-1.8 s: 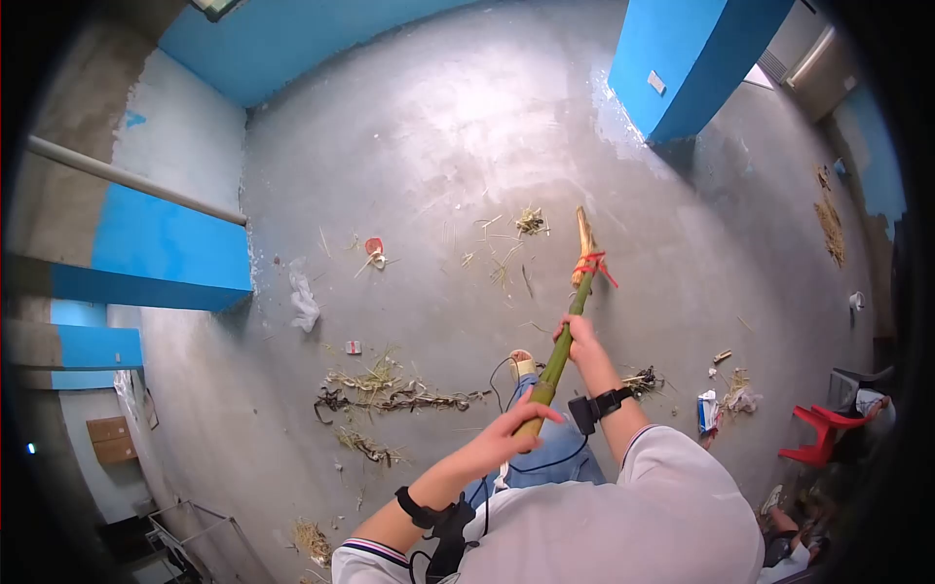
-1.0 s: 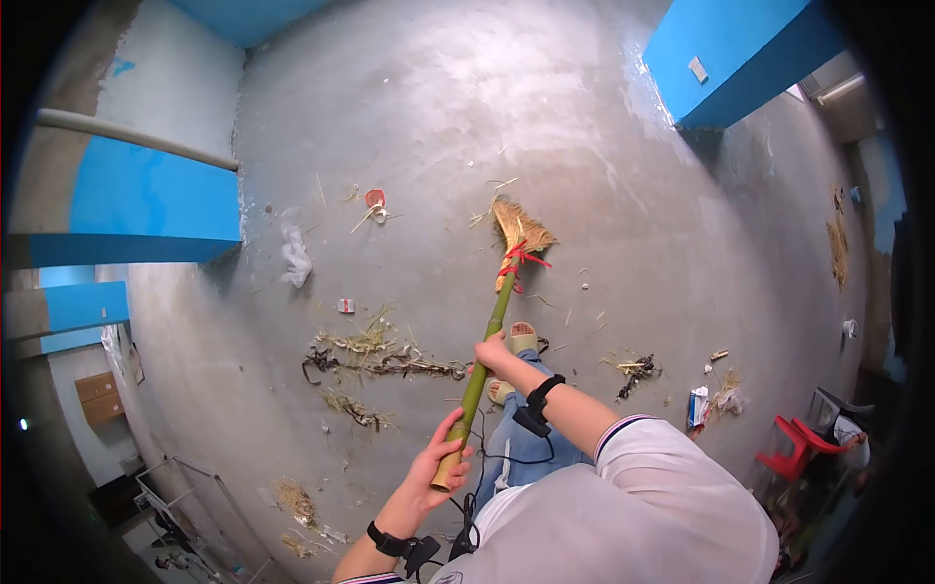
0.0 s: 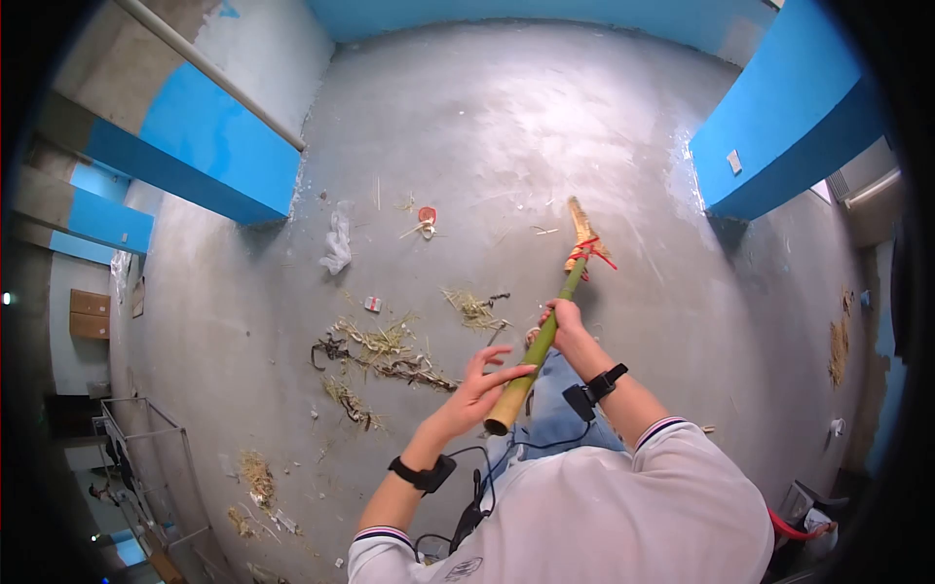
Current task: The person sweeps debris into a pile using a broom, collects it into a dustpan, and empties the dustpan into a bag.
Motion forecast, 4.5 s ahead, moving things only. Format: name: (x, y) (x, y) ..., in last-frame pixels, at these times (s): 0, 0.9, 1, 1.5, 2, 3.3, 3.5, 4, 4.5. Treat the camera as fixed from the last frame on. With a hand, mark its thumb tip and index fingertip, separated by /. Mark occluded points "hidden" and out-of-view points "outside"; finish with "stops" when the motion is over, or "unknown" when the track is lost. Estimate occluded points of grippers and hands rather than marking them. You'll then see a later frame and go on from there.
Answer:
straw broom with bamboo handle: (564, 295) (528, 244) (511, 260) (431, 357) (521, 248) (514, 149) (448, 177) (376, 238) (464, 109)
left hand: (508, 388)/(527, 367) (523, 291)/(523, 287) (510, 316)/(509, 312) (427, 440)/(423, 430) (500, 322)/(505, 305) (518, 148)/(511, 134) (447, 175)/(440, 164) (358, 242)/(351, 236) (468, 109)/(463, 94)
right hand: (546, 303)/(552, 304) (511, 276)/(521, 275) (494, 296)/(504, 295) (422, 390)/(431, 386) (502, 276)/(503, 275) (502, 194)/(513, 198) (443, 221)/(457, 222) (378, 286)/(395, 283) (468, 144)/(472, 145)

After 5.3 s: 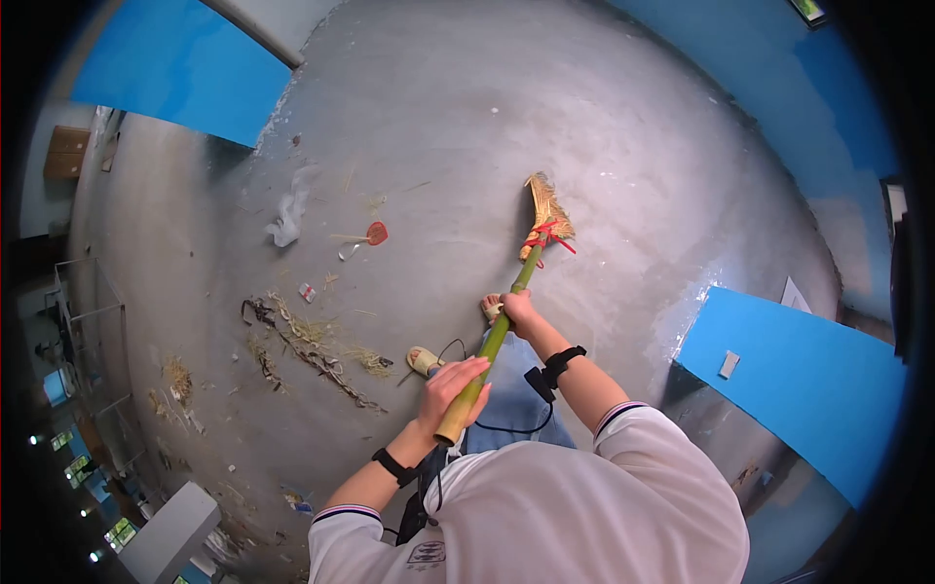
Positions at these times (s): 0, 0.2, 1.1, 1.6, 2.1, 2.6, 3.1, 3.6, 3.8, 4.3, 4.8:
straw broom with bamboo handle: (517, 288) (438, 322) (263, 456) (438, 325) (472, 311) (316, 378) (245, 440) (322, 253) (371, 170) (331, 219) (256, 343)
left hand: (485, 385)/(486, 365) (401, 429)/(395, 411) (259, 530)/(251, 523) (407, 451)/(406, 448) (438, 395)/(439, 393) (300, 459)/(299, 458) (228, 517)/(225, 515) (268, 373)/(258, 358) (315, 264)/(308, 249) (303, 303)/(301, 297) (249, 425)/(242, 427)
right hand: (500, 298)/(510, 294) (434, 330)/(445, 324) (282, 450)/(289, 445) (448, 311)/(452, 315) (462, 312)/(465, 311) (326, 389)/(332, 392) (264, 443)/(273, 442) (349, 259)/(351, 260) (390, 184)/(392, 184) (349, 242)/(358, 246) (279, 361)/(288, 360)

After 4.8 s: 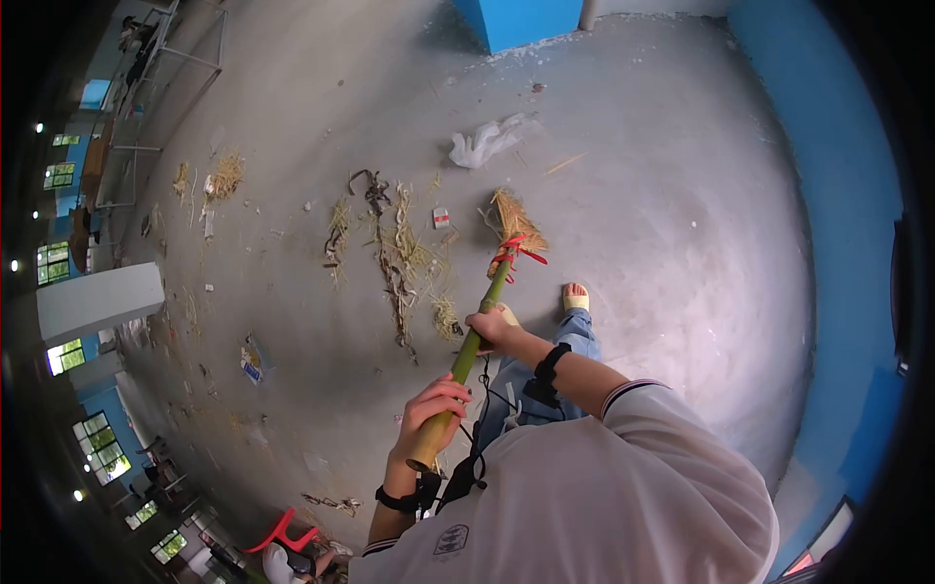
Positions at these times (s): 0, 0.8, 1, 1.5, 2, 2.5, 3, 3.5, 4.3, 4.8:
straw broom with bamboo handle: (486, 307) (420, 364) (547, 343) (627, 361) (438, 389) (357, 406) (557, 249) (645, 156) (419, 157) (341, 139)
white plastic bag: (486, 142) (486, 142) (486, 142) (486, 142) (486, 142) (486, 142) (486, 142) (486, 142) (397, 84) (310, 100)
red plastic scrap: (541, 227) (541, 227) (541, 227) (541, 227) (541, 227) (324, 361) (399, 282) stops
bunch of straw and dried vines: (397, 254) (397, 254) (397, 254) (397, 254) (397, 254) (307, 337) (385, 243) stops
left hand: (463, 411)/(462, 414) (401, 474)/(398, 473) (530, 458)/(541, 454) (627, 434)/(633, 430) (424, 466)/(426, 464) (340, 487)/(333, 486) (516, 356)/(510, 356) (652, 206)/(653, 194) (393, 206)/(387, 197) (304, 187)/(287, 197)
right hand: (466, 321)/(470, 323) (416, 356)/(422, 356) (532, 328)/(537, 329) (609, 352)/(609, 354) (433, 380)/(438, 379) (365, 395)/(369, 395) (539, 244)/(545, 243) (623, 174)/(623, 179) (413, 195)/(419, 197) (344, 172)/(357, 176)

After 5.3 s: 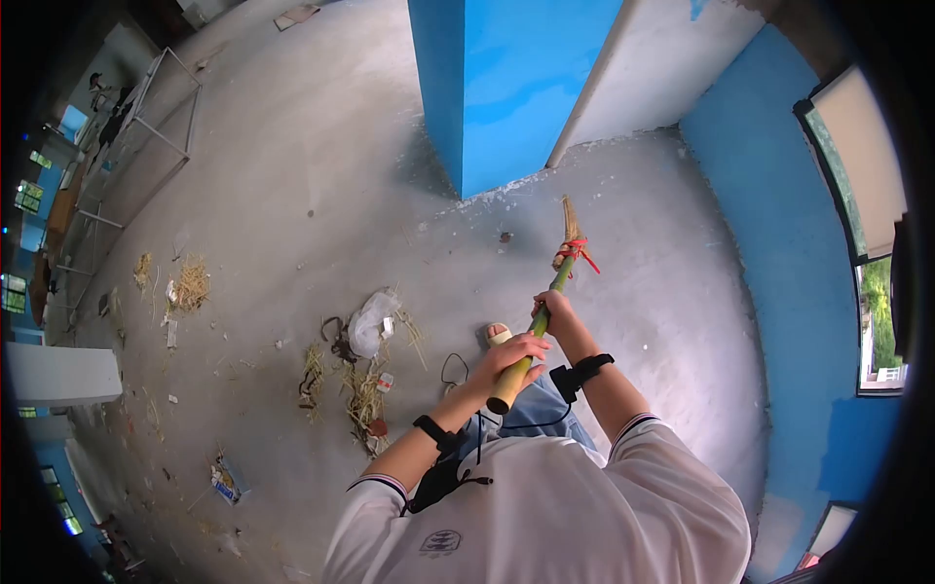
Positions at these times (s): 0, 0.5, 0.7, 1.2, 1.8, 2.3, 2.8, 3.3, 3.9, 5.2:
straw broom with bamboo handle: (554, 291) (559, 247) (529, 257) (400, 364) (433, 387) (677, 337) (651, 345) (473, 373) (357, 362) (329, 350)
white plastic bag: (373, 321) (373, 321) (373, 321) (373, 321) (373, 321) (373, 321) (373, 321) (373, 321) (325, 329) (287, 326)
bunch of straw and dried vines: (361, 391) (361, 391) (361, 391) (361, 391) (361, 391) (361, 391) (361, 391) (361, 391) (361, 391) (292, 366)
left hand: (541, 365)/(541, 357) (553, 283)/(553, 281) (515, 297)/(516, 295) (367, 437)/(366, 436) (395, 475)/(393, 473) (673, 373)/(678, 368) (656, 383)/(657, 379) (485, 429)/(486, 426) (360, 423)/(355, 423) (336, 379)/(333, 381)
right hand: (537, 296)/(538, 297) (541, 264)/(542, 269) (506, 281)/(505, 286) (384, 384)/(385, 388) (396, 396)/(399, 401) (646, 332)/(644, 335) (612, 353)/(612, 365) (447, 391)/(453, 399) (353, 374)/(362, 378) (341, 381)/(348, 382)

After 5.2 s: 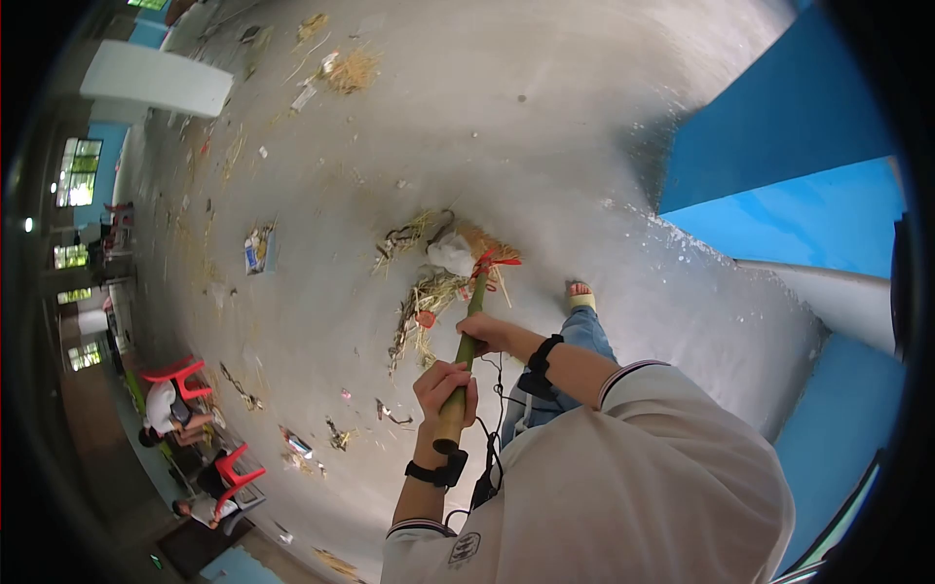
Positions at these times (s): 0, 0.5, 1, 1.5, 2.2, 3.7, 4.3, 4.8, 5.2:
straw broom with bamboo handle: (473, 312) (405, 392) (573, 341) (566, 343) (362, 412) (398, 440) (342, 462) (511, 485) (615, 474)
white plastic bag: (450, 253) (370, 350) (423, 279) (423, 279) (423, 279) (423, 279) (294, 407) (395, 273) (395, 273)
bunch of straw and dried vines: (425, 296) (361, 378) (413, 315) (413, 315) (413, 315) (413, 315) (305, 430) (402, 311) (402, 311)
left hand: (470, 377)/(467, 379) (403, 469)/(397, 471) (553, 427)/(549, 428) (542, 410)/(536, 410) (362, 477)/(355, 478) (380, 492)/(375, 495) (343, 517)/(337, 518) (490, 553)/(484, 553) (583, 532)/(583, 529)
right hand: (456, 330)/(459, 332) (398, 391)/(408, 389) (567, 326)/(569, 328) (552, 340)/(557, 342) (377, 405)/(383, 401) (407, 431)/(411, 432) (355, 450)/(360, 449) (512, 459)/(513, 458) (609, 453)/(611, 452)

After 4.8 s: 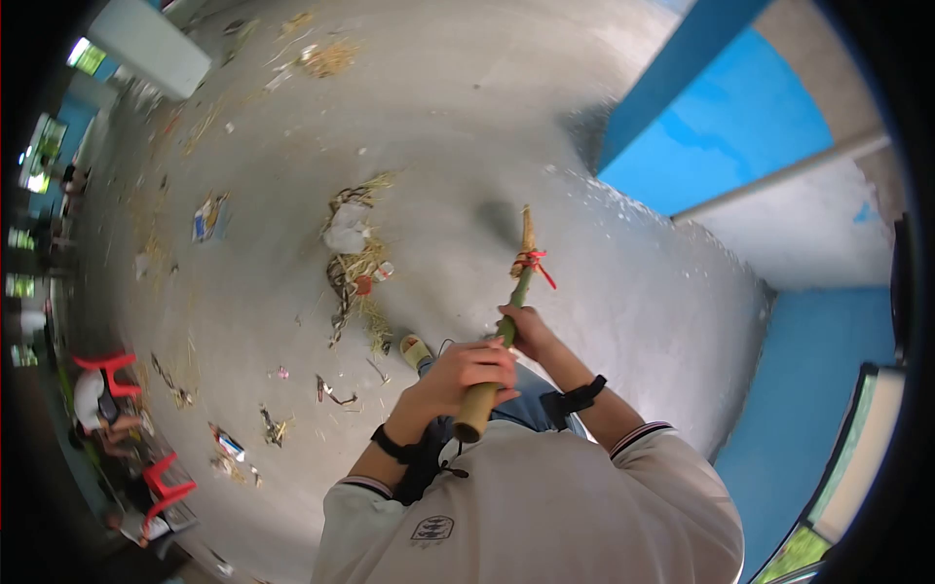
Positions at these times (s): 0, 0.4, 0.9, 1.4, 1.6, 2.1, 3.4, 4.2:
straw broom with bamboo handle: (514, 304) (618, 327) (431, 306) (337, 275) (389, 243) (444, 174) (492, 74) (335, 79)
left hand: (512, 391)/(506, 383) (612, 383)/(612, 374) (422, 384)/(414, 376) (325, 363)/(320, 348) (355, 312)/(346, 299) (404, 190)/(400, 183) (478, 69)/(475, 60) (317, 69)/(313, 65)
right hand: (501, 308)/(501, 314) (600, 329)/(600, 332) (419, 320)/(423, 324) (346, 286)/(355, 288) (398, 253)/(403, 257) (431, 200)/(435, 202) (486, 105)/(489, 107) (328, 115)/(335, 120)

